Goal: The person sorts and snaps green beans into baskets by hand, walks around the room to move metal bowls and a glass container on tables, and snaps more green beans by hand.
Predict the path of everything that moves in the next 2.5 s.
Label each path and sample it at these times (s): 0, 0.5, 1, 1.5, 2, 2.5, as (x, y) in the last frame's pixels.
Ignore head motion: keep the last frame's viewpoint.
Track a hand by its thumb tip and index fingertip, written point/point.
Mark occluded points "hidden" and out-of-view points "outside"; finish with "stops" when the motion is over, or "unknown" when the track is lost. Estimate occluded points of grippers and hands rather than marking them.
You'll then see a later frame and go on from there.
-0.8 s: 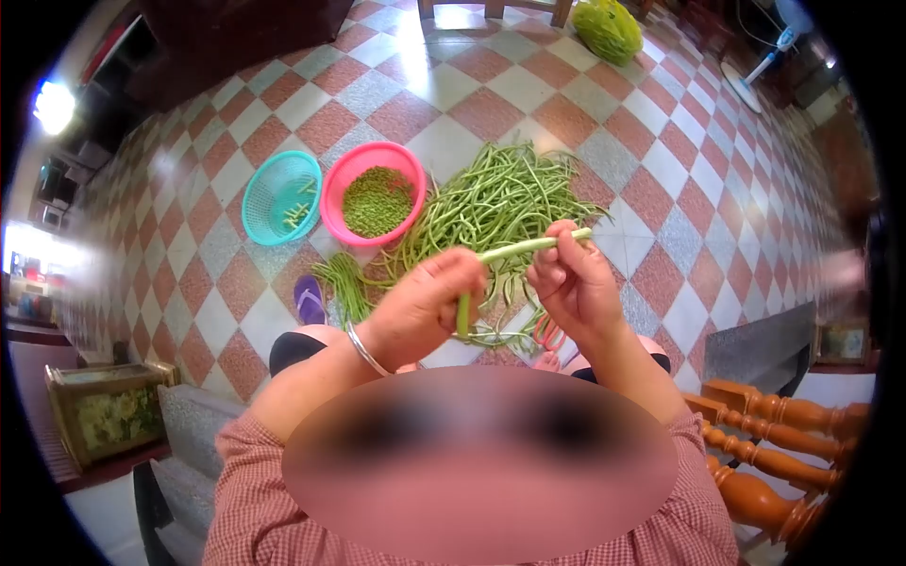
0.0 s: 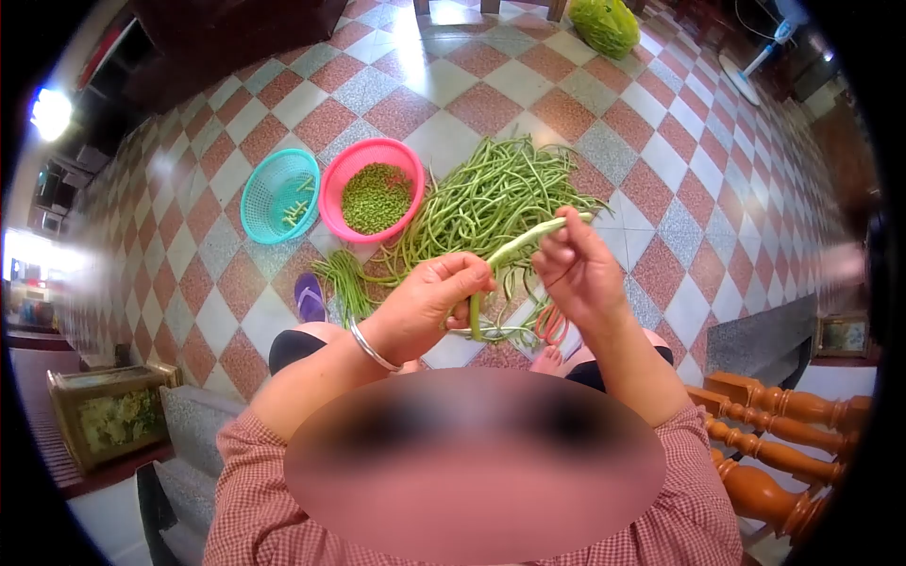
long pale green bean: (535, 233) (530, 266) (557, 233) (528, 259) (538, 250) (527, 243)
bunch of short green bean pieces: (474, 310) (455, 300) (373, 255) (460, 314) (342, 233) (464, 309)
left hand: (478, 264)/(484, 282) (470, 249)/(494, 281) (364, 193)/(390, 204) (493, 271)/(494, 290) (304, 169)/(327, 168) (490, 266)/(492, 290)
right hand: (577, 213)/(567, 216) (545, 250)/(542, 258) (584, 221)/(577, 225) (521, 263)/(522, 265) (565, 240)/(560, 242) (553, 230)/(547, 231)

